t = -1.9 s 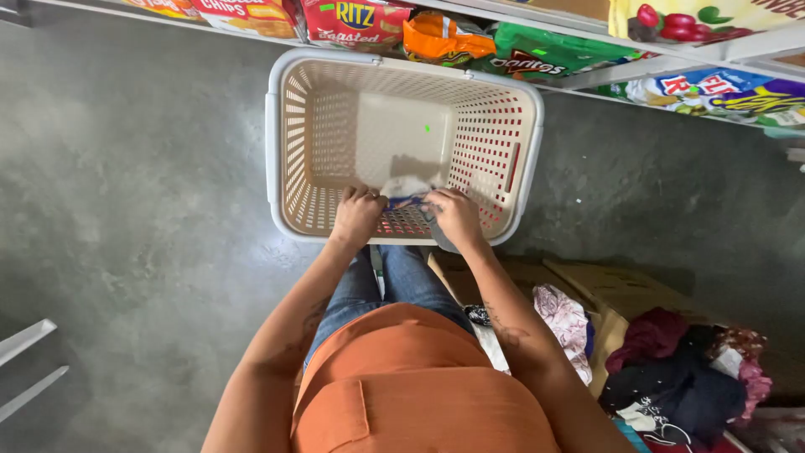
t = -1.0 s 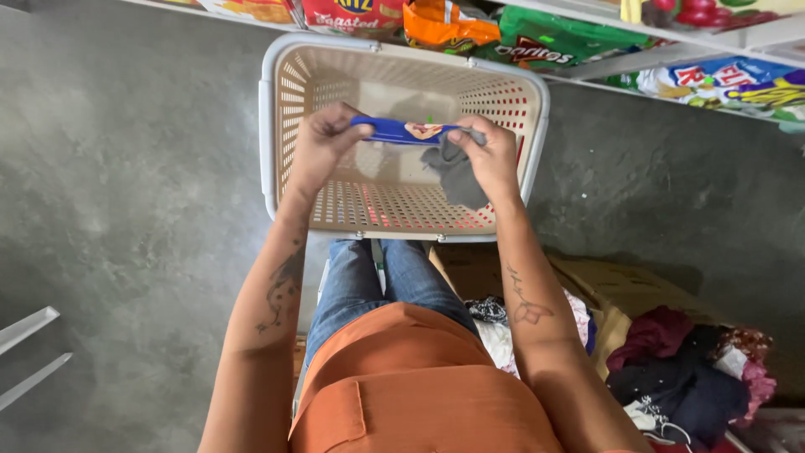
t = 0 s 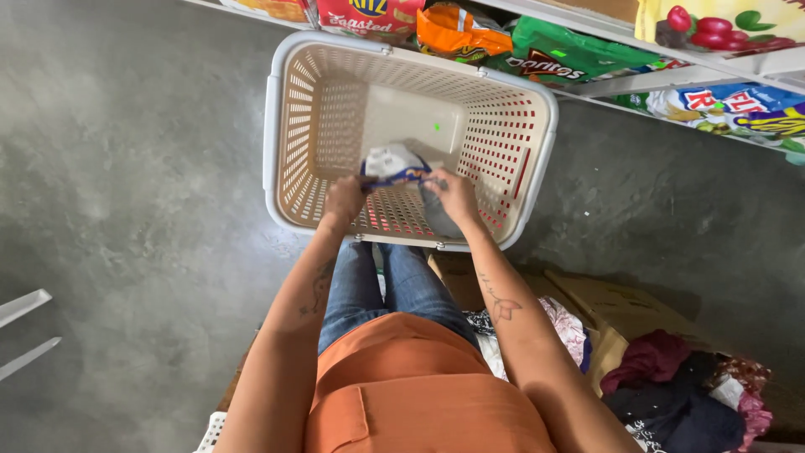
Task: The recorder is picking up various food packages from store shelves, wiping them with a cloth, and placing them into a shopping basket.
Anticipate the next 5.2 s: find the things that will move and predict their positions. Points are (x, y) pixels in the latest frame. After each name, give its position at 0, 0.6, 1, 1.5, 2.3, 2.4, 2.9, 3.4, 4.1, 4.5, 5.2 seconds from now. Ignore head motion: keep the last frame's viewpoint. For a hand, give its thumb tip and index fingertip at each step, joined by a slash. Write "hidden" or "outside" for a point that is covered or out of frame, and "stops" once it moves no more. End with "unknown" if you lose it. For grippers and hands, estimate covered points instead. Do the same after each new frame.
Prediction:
gray cloth: (439, 214) (447, 203) (462, 181) outside (458, 146) (443, 185) (407, 203) (415, 130) outside outside (422, 56)
blue snack pouch: (395, 169) (437, 143) (430, 186) stops
blue snack pouch: hidden hidden hidden outside (395, 54) (378, 120) (374, 157) (362, 178) (358, 163) stops
left hand: (373, 188)/(363, 186) (343, 144)/(345, 138) (325, 68)/(333, 55) outside outside (391, 50)/(396, 22) (349, 153)/(346, 156) (356, 149)/(355, 146) outside outside outside
right hand: (424, 184)/(426, 177) (451, 169)/(458, 168) (475, 138)/(478, 137) outside (510, 60)/(521, 75) (472, 109)/(480, 109) (394, 168)/(404, 166) (396, 162)/(397, 157) outside outside (450, 4)/outside

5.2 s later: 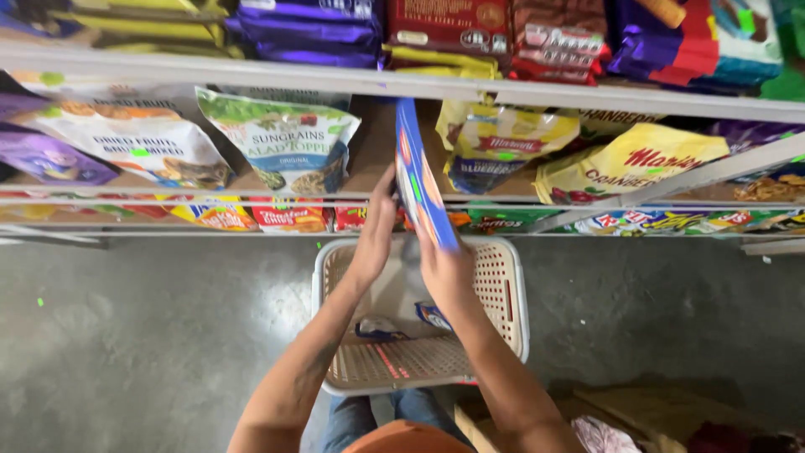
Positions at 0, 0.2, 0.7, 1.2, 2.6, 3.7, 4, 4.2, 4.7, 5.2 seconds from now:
gray cloth: (414, 258) (441, 342) (424, 353) (413, 315) (407, 211) (432, 304) (423, 312) (419, 326) (404, 235) (399, 160)
blue snack pouch: (421, 182) (424, 266) (388, 307) stops
blue snack pouch: hidden hidden hidden hidden (390, 124) (386, 275) (383, 299) (379, 304) (387, 284) (387, 284)
left hand: (383, 200)/(389, 167) (377, 269)/(355, 228) (368, 317)/(363, 312) (376, 280)/(381, 278) (392, 160)/(380, 136) (360, 287)/(358, 274) (351, 293)/(351, 296) (351, 311)/(346, 310) (384, 221)/(383, 215) (383, 116)/(368, 94)
right hand: (421, 230)/(423, 213) (445, 300)/(444, 288) (411, 321)/(413, 316) (410, 284)/(410, 282) (403, 168)/(414, 127) (417, 282)/(420, 278) (422, 281)/(421, 276) (412, 298)/(413, 293) (412, 191)/(408, 181) (408, 99)/(416, 83)

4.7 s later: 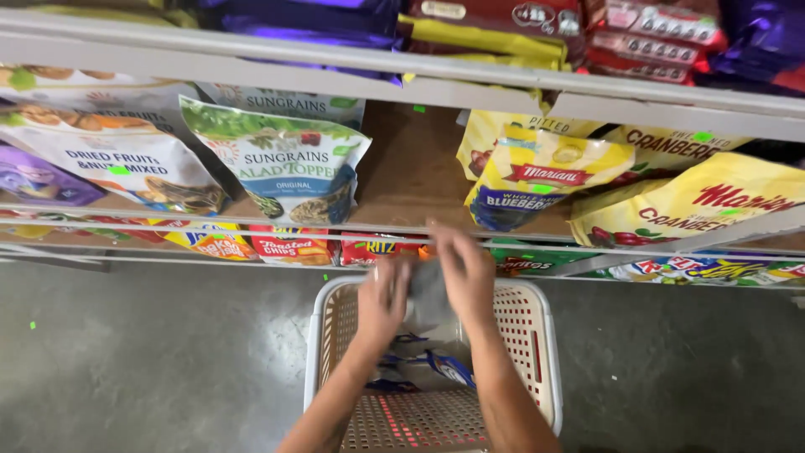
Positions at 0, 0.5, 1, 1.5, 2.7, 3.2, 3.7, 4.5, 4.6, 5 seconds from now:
gray cloth: (429, 292) (423, 199) (420, 195) (424, 195) (428, 195) (430, 204) (436, 198) (440, 200) (443, 200) (436, 200)
left hand: (405, 272)/(405, 265) (408, 153)/(393, 129) (393, 139)/(387, 134) (405, 155)/(404, 134) (409, 159)/(406, 149) (390, 194)/(386, 178) (374, 208)/(373, 189) (397, 193)/(407, 169) (394, 193)/(406, 170) (431, 182)/(417, 172)
right hand: (439, 241)/(436, 230) (436, 135)/(445, 119) (434, 120)/(450, 118) (446, 129)/(446, 124) (445, 122)/(454, 116) (517, 166)/(525, 157) (513, 175)/(521, 164) (546, 169)/(555, 156) (481, 117)/(492, 105) (451, 114)/(461, 102)

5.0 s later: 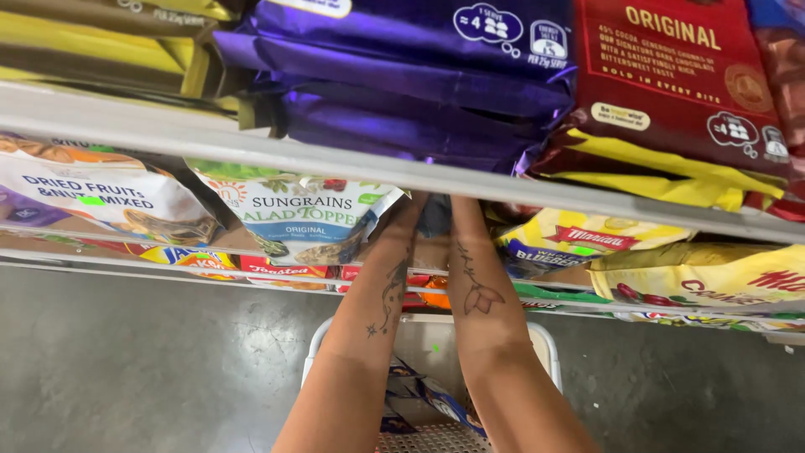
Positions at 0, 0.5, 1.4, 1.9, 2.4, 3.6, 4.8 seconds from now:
gray cloth: (434, 216) (438, 260) (462, 392) (490, 439) outside outside outside
blue snack pouch: (450, 405) (450, 405) (450, 405) (458, 393) (512, 412) hidden outside
small green price sticker: hidden (443, 200) (443, 352) (479, 395) (510, 416) outside (492, 341)
left hand: (427, 190)/(412, 177) (432, 198)/(438, 194) (434, 348)/(451, 315) (445, 377)/(445, 369) (481, 394)/(499, 383) (466, 420)/(490, 406) (432, 360)/(432, 315)
right hand: (458, 125)/(469, 112) (457, 201)/(456, 195) (448, 352)/(453, 343) (481, 397)/(488, 393) (509, 422)/(513, 414) outside (551, 449)/(542, 431)

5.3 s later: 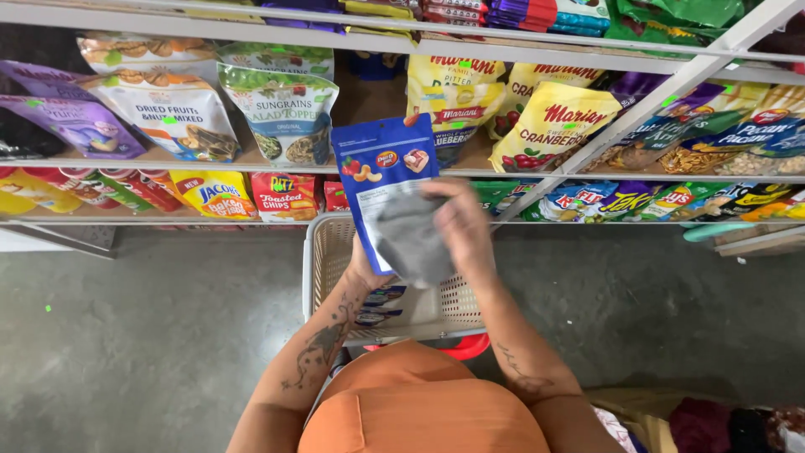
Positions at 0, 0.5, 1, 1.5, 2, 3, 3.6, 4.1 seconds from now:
gray cloth: (410, 237) (408, 181) (415, 195) (452, 234) (377, 143) (362, 128) (371, 167) (360, 198)
blue snack pouch: (387, 182) (387, 187) (399, 189) (406, 191) (347, 245) (340, 227) (374, 156) (384, 147)
small green price sticker: hidden hidden hidden (396, 164) (332, 224) (329, 209) (382, 141) (381, 122)
left hand: (370, 205)/(414, 199) (382, 201)/(417, 198) (388, 201)/(409, 192) (390, 220)/(387, 210) (330, 253)/(343, 241) (317, 236)/(331, 233) (348, 198)/(366, 193) (362, 196)/(374, 186)
right hand: (431, 213)/(422, 207) (394, 195)/(407, 157) (403, 215)/(413, 183) (439, 217)/(431, 220) (377, 128)/(384, 115) (361, 87)/(366, 82) (373, 176)/(387, 141) (355, 230)/(351, 186)

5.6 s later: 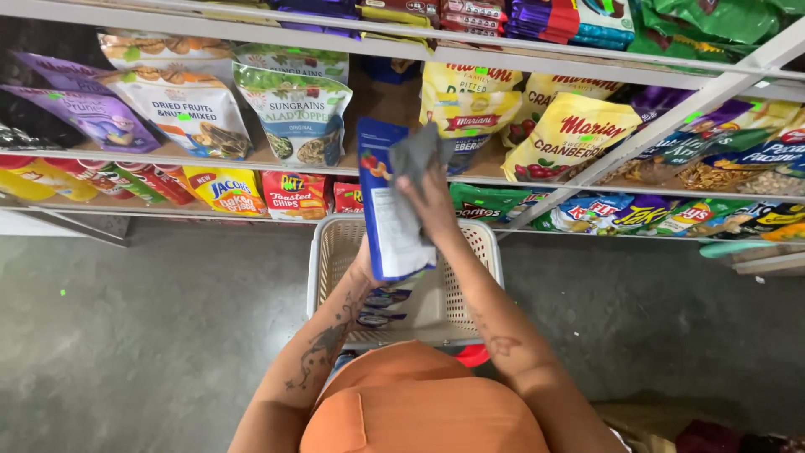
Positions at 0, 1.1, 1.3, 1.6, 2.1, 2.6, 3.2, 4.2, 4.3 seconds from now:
gray cloth: (414, 164) (463, 217) (454, 177) (434, 184) (451, 212) (425, 247) (384, 142) stops
blue snack pouch: (395, 204) (404, 180) (409, 183) (403, 184) (406, 194) (407, 183) (387, 95) hidden hidden
small green price sticker: hidden (392, 154) (410, 156) (406, 160) (407, 166) (401, 148) hidden hidden hidden
left hand: (387, 204)/(424, 206) (387, 200)/(401, 197) (382, 196)/(412, 196) (375, 198)/(405, 194) (371, 197)/(401, 197) (375, 176)/(382, 177) (378, 118)/(364, 114) (377, 111)/(353, 105) (377, 110)/(353, 109)
right hand: (403, 181)/(421, 151) (456, 201)/(459, 190) (424, 210)/(440, 188) (422, 209)/(426, 192) (455, 207)/(468, 185) (419, 201)/(420, 192) (393, 107)/(401, 106) (400, 106)/(406, 98) (400, 108)/(411, 98)

